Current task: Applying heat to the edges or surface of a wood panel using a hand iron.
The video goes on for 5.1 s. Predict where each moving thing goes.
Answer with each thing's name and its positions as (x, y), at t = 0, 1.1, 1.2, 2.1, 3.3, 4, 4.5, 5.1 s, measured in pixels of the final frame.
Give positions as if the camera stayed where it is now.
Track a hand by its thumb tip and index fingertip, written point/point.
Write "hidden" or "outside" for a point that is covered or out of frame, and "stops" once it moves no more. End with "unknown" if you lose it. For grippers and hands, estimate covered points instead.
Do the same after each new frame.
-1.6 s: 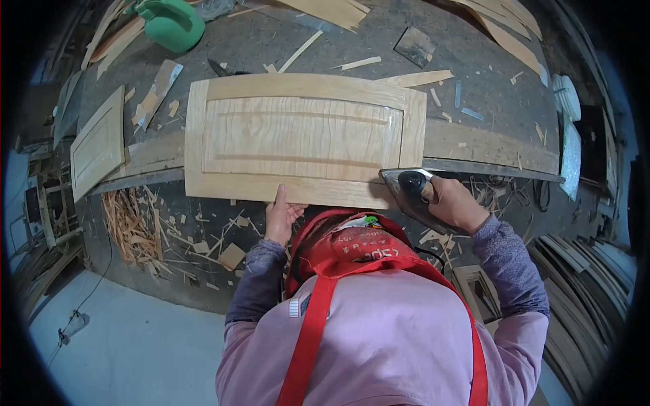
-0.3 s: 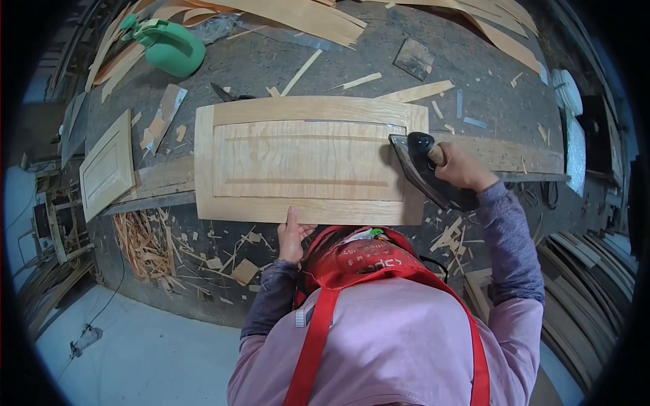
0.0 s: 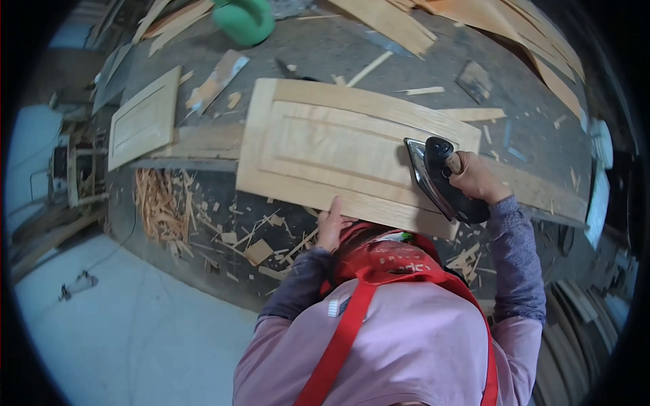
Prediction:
light wood cabinet door panel: (350, 150) (344, 129) (344, 131) (363, 147) (357, 150) (349, 152) (347, 150) (376, 102)
black electric hand iron: (443, 179) (299, 159) (313, 165) (569, 136) (561, 145) stops
thin metal blade: (517, 154) (517, 154) (517, 154) (517, 154) (517, 154) (510, 146) (472, 204) (485, 203)
left hand: (337, 197)/(348, 204) (337, 198)/(345, 197) (331, 200)/(337, 198) (353, 208)/(357, 215) (357, 215)/(359, 222) (326, 205)/(332, 203) (281, 179)/(288, 173) (290, 90)/(282, 80)
right hand: (452, 180)/(451, 173) (300, 163)/(303, 156) (313, 171)/(316, 163) (562, 144)/(566, 144) (515, 156)/(517, 152) (510, 156)/(510, 154) (477, 202)/(474, 203) (483, 204)/(481, 197)

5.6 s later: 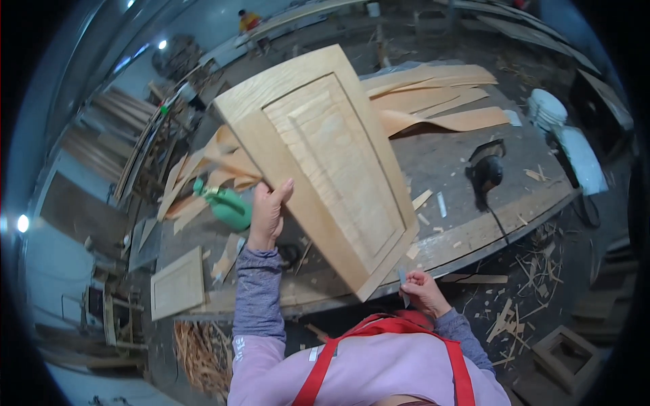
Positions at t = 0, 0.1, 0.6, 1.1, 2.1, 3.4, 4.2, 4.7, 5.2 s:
light wood cabinet door panel: (333, 173) (337, 170) (374, 141) (373, 141) (364, 126) (382, 159) (378, 129) (348, 135) (357, 126)
thin metal blade: (403, 282) (415, 277) (454, 239) (453, 235) (436, 222) (427, 275) (419, 266) (381, 146) (371, 76)
left hand: (288, 181)/(286, 174) (289, 173)/(288, 166) (322, 125)/(321, 116) (278, 72)/(280, 64) (264, 57)/(265, 58) (360, 59)/(324, 56) (375, 60)/(338, 54) (367, 41)/(339, 44) (368, 43)/(344, 48)
right hand: (404, 287)/(404, 279) (411, 282)/(411, 276) (435, 249)/(436, 253) (431, 243)/(431, 246) (420, 233)/(422, 229) (412, 274)/(414, 272) (416, 281)/(420, 277) (398, 179)/(405, 165) (383, 102)/(388, 90)

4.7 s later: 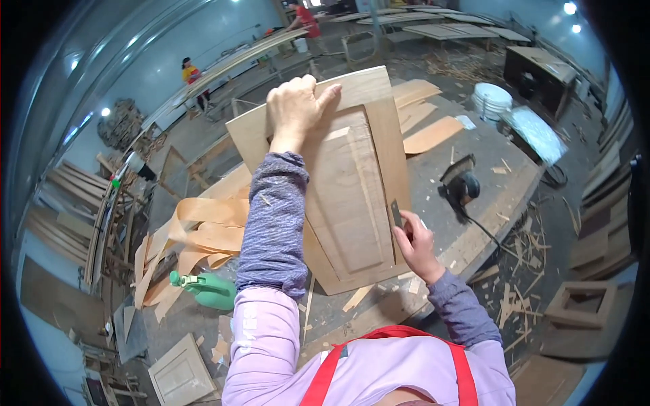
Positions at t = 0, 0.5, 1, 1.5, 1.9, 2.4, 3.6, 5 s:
light wood cabinet door panel: (337, 198) (342, 185) (338, 184) stops
thin metal blade: (397, 215) (362, 138) (356, 135) (355, 133) (356, 132) (356, 134) (366, 160) (377, 205)
right hand: (397, 228)/(400, 212) (363, 151)/(366, 137) (359, 148)/(361, 134) (359, 144)/(359, 131) (359, 145)/(360, 131) (363, 148)/(359, 136) (371, 171)/(368, 160) (382, 217)/(380, 207)

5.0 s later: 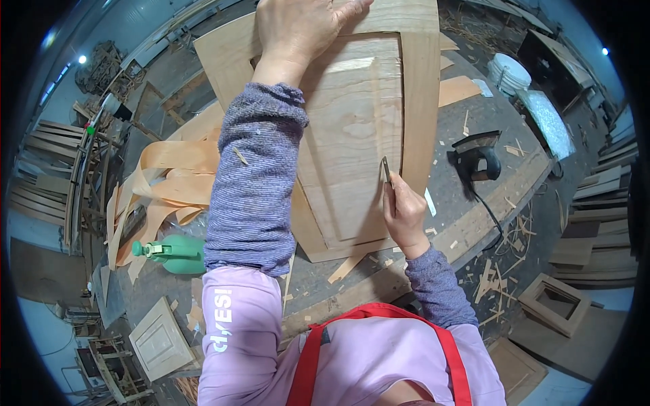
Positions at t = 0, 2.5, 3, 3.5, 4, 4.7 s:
light wood cabinet door panel: (340, 142) hidden hidden (349, 145) (347, 145) (362, 220)
thin metal blade: (386, 172) (384, 230) (385, 237) (388, 233) (386, 243) (390, 276)
right hand: (389, 187)/(390, 174) (386, 240)/(388, 230) (386, 246)/(387, 235) (386, 245)/(386, 236) (387, 252)/(389, 247) (387, 288)/(390, 278)

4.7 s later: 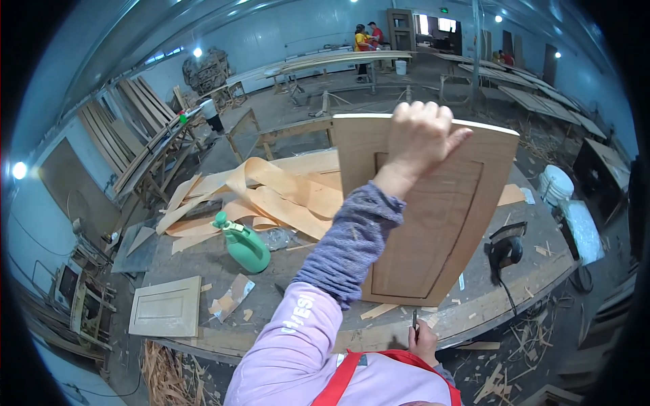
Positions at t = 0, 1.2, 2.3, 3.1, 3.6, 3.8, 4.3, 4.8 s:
light wood cabinet door panel: (421, 223) (407, 225) (410, 211) stops
thin metal blade: (415, 320) (413, 205) (403, 166) (402, 176) (402, 194) (401, 201) (399, 216) hidden
left hand: (470, 135)/(440, 127) (411, 114)/(390, 119) (410, 106)/(391, 113) (409, 103)/(393, 112) (408, 103)/(393, 112) stops
right hand: (411, 329)/(415, 322) (406, 220)/(413, 212) (402, 177)/(403, 168) (402, 186)/(401, 179) (400, 205)/(401, 199) (400, 212)/(400, 205) (398, 225)/(398, 219) unknown

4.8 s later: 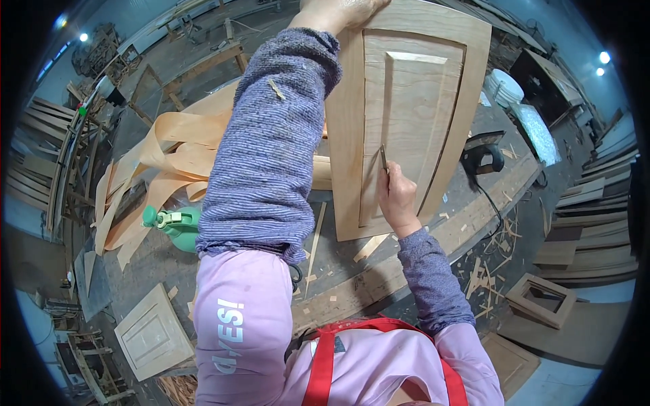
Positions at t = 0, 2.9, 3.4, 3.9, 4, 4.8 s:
thin metal blade: hidden (373, 224) (370, 224) (373, 237) (376, 245) (426, 314)

